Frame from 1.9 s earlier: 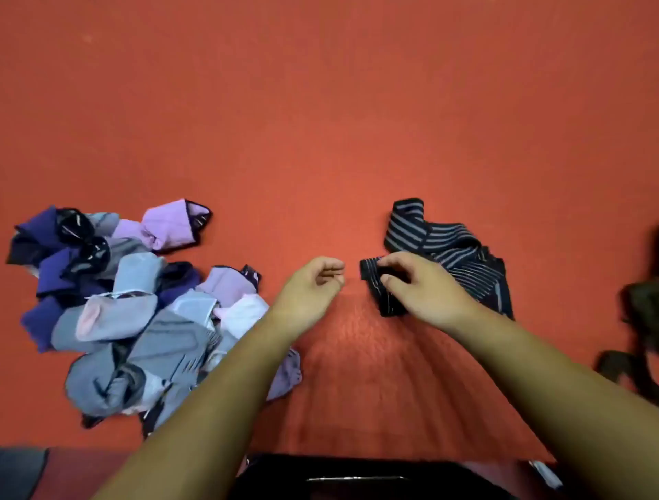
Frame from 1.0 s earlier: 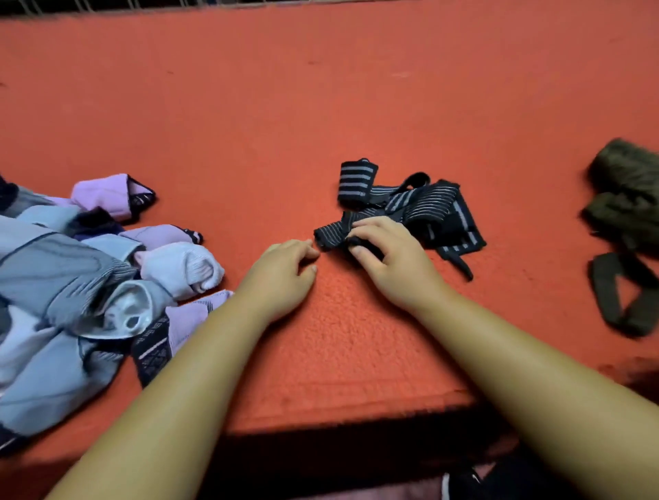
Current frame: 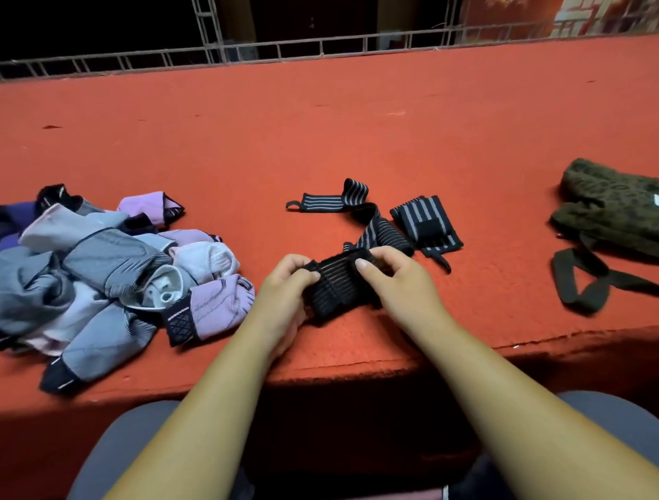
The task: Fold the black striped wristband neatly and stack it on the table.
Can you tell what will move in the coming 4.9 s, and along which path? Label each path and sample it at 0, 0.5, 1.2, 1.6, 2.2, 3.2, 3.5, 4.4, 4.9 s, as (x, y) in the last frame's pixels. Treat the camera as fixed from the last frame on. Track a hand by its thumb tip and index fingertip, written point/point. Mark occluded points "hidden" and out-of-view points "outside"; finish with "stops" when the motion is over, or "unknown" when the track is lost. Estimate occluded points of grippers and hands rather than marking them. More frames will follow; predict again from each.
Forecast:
black pinstriped wristband: (340, 283) (318, 288) (288, 318) (286, 335) (321, 319) (350, 323) (348, 321) (356, 289) (374, 308)
long gray-striped wrap with thumb loop: (366, 214) (366, 214) (366, 214) (370, 226) (351, 233) (376, 225) stops
folded gray-striped wrap: (425, 225) (425, 225) (425, 225) (425, 225) (425, 225) (405, 218) (371, 212) stops
left hand: (316, 277)/(317, 271) (286, 271)/(287, 268) (238, 288)/(240, 280) (270, 296)/(266, 300) (320, 285)/(315, 287) (355, 298)/(352, 248) (354, 297)/(343, 256) (361, 258)/(335, 239) (342, 253)/(334, 259)
right hand: (361, 260)/(360, 262) (355, 270)/(345, 289) (358, 284)/(355, 261) (385, 279)/(376, 260) (400, 273)/(367, 253) (424, 254)/(428, 224) (411, 269)/(382, 241) (371, 278)/(378, 275) (381, 286)/(391, 287)

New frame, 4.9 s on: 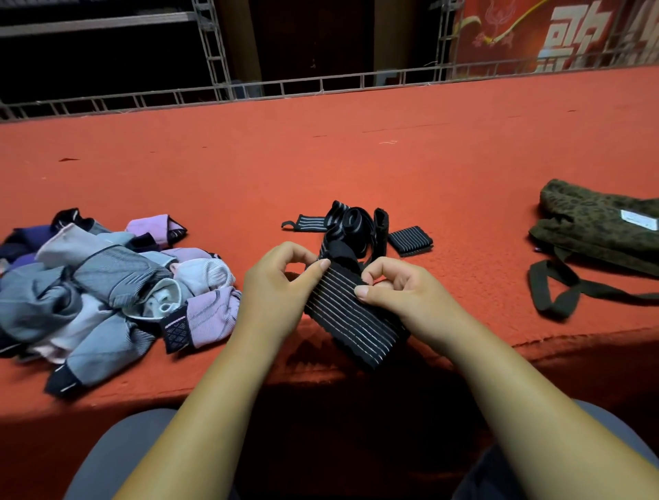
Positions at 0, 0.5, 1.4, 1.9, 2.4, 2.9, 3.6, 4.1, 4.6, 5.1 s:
black pinstriped wristband: (353, 312) (345, 333) (326, 344) (332, 348) (332, 340) (332, 347) (335, 348) (335, 340) (333, 330) (329, 320)
left hand: (324, 263)/(316, 268) (306, 231)/(299, 242) (317, 300)/(318, 292) (334, 328)/(334, 313) (315, 307)/(318, 299) (291, 304)/(307, 289) (323, 314)/(326, 313) (321, 318)/(322, 312) (307, 309)/(312, 291) (314, 299)/(318, 289)
right hand: (358, 291)/(368, 293) (356, 315)/(344, 308) (343, 302)/(333, 310) (346, 305)/(331, 305) (348, 311)/(337, 308) (361, 299)/(338, 296) (348, 303)/(349, 310) (344, 306)/(342, 309) (360, 300)/(339, 291) (347, 300)/(339, 303)

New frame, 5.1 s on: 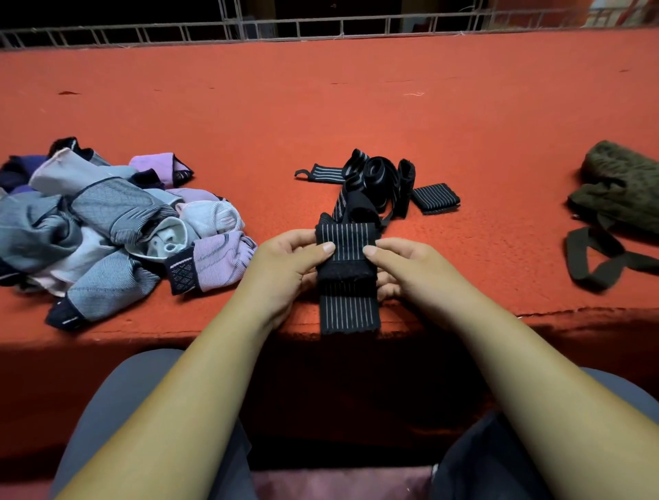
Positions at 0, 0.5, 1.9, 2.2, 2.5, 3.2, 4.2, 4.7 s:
black pinstriped wristband: (347, 271) (348, 258) (485, 219) (485, 221) (486, 219) (492, 222) stops
black pinstriped wristband: (436, 199) (436, 199) (436, 199) (439, 195) (449, 196) (379, 253) (329, 292) (339, 288)
left hand: (330, 249)/(334, 240) (331, 253)/(334, 244) (453, 221)/(465, 213) (438, 220)/(436, 209) (435, 216)/(441, 202) (362, 239)/(366, 228) (310, 248)/(317, 243) (315, 244)/(294, 218)
right hand: (367, 252)/(357, 255) (373, 245)/(358, 237) (508, 225)/(501, 210) (516, 222)/(501, 210) (502, 215)/(490, 206) (389, 227)/(387, 205) (336, 269)/(344, 270) (345, 251)/(339, 259)

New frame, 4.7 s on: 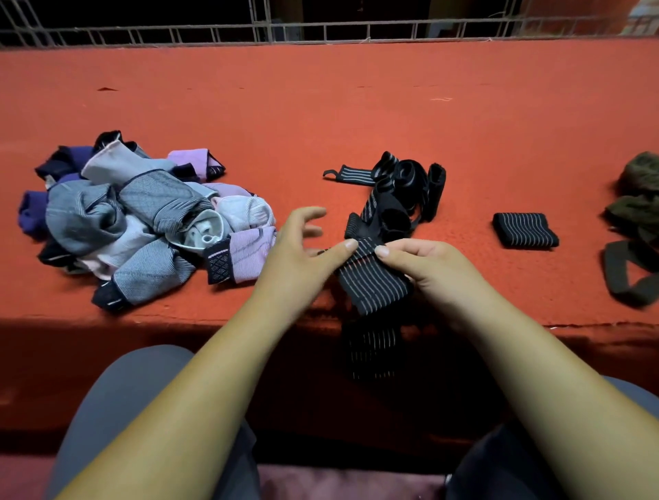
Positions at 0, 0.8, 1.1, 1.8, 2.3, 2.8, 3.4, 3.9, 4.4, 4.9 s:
black pinstriped wristband: (371, 287) (376, 282) (390, 300) (396, 298) stops
left hand: (350, 242)/(330, 216) (357, 219)/(363, 224) (365, 239)/(363, 223) (375, 251)/(379, 239) (357, 259)/(376, 257) (379, 261)/(375, 241) (357, 246)/(372, 238) (378, 250)/(379, 247) (363, 257)/(381, 251) (376, 250)/(380, 246)
right hand: (380, 251)/(372, 258) (383, 251)/(380, 260) (401, 242)/(396, 251) (414, 240)/(401, 226) (417, 239)/(401, 240) (411, 257)/(402, 251) (423, 250)/(401, 244) (406, 255)/(403, 263) (415, 256)/(400, 243) (407, 254)/(398, 254)

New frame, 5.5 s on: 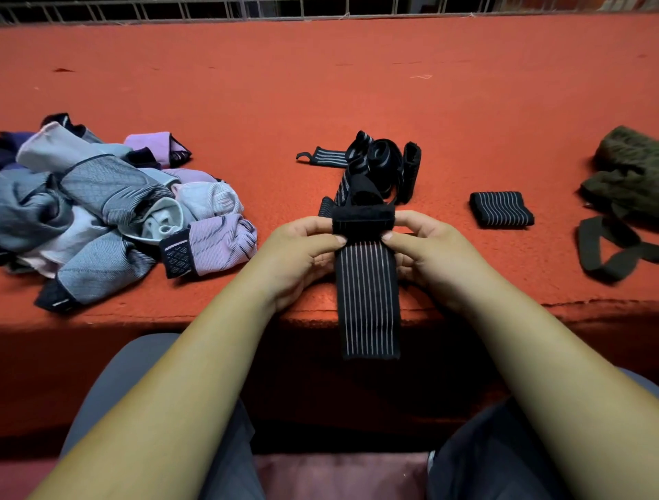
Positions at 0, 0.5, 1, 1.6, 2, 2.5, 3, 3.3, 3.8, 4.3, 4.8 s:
black pinstriped wristband: (367, 273) (366, 271) (364, 255) (364, 241) (377, 230) (431, 217) (487, 206) (483, 212) (479, 207) (505, 207) (505, 207)
black pinstriped wristband: (409, 171) (409, 171) (409, 171) (409, 171) (409, 171) (409, 171) (409, 171) (409, 171) (411, 168) (409, 183) (428, 180)
left hand: (344, 245)/(350, 233) (347, 233)/(350, 230) (341, 242)/(345, 225) (350, 235)/(356, 230) (351, 236)/(367, 233) (426, 213)/(421, 206) (491, 196)/(491, 196) (486, 205)/(494, 202) (409, 180)/(419, 146) (404, 193)/(409, 183) (413, 179)/(429, 169)
right hand: (381, 239)/(370, 227) (379, 237)/(370, 228) (381, 232)/(368, 220) (381, 239)/(376, 228) (402, 238)/(397, 223) (468, 208)/(469, 182) (535, 198)/(524, 189) (532, 207)/(513, 200) (525, 193)/(509, 185) (474, 194)/(462, 183) (428, 199)/(436, 170)

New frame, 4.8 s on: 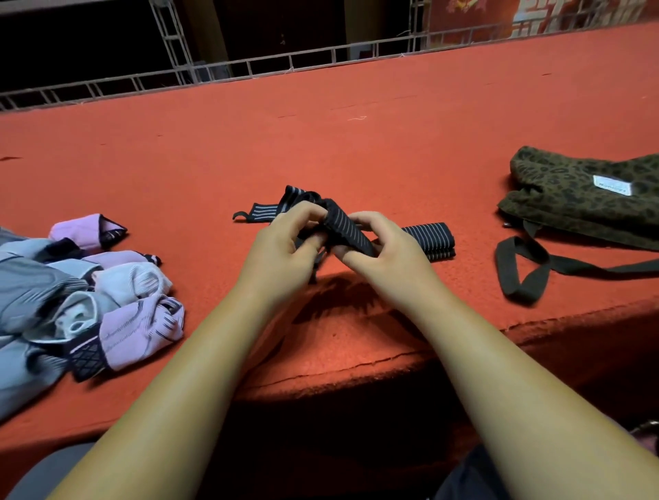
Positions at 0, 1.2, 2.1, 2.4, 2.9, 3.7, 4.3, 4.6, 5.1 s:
black pinstriped wristband: (345, 229) (301, 311) (292, 348) (293, 344) (272, 327) (290, 335) (299, 338) (296, 337) (296, 325)
left hand: (320, 236)/(331, 225) (247, 285)/(239, 276) (255, 309)/(257, 291) (238, 288)/(242, 291) (213, 267)/(222, 269) (240, 285)/(245, 287) (263, 311)/(270, 303) (268, 316)/(271, 307) (256, 299)/(262, 291)
right hand: (339, 252)/(343, 223) (329, 267)/(339, 231) (281, 306)/(261, 306) (286, 321)/(276, 327) (275, 322)/(275, 337) (291, 300)/(286, 316) (305, 300)/(287, 305) (289, 299)/(283, 308) (302, 292)/(289, 292)

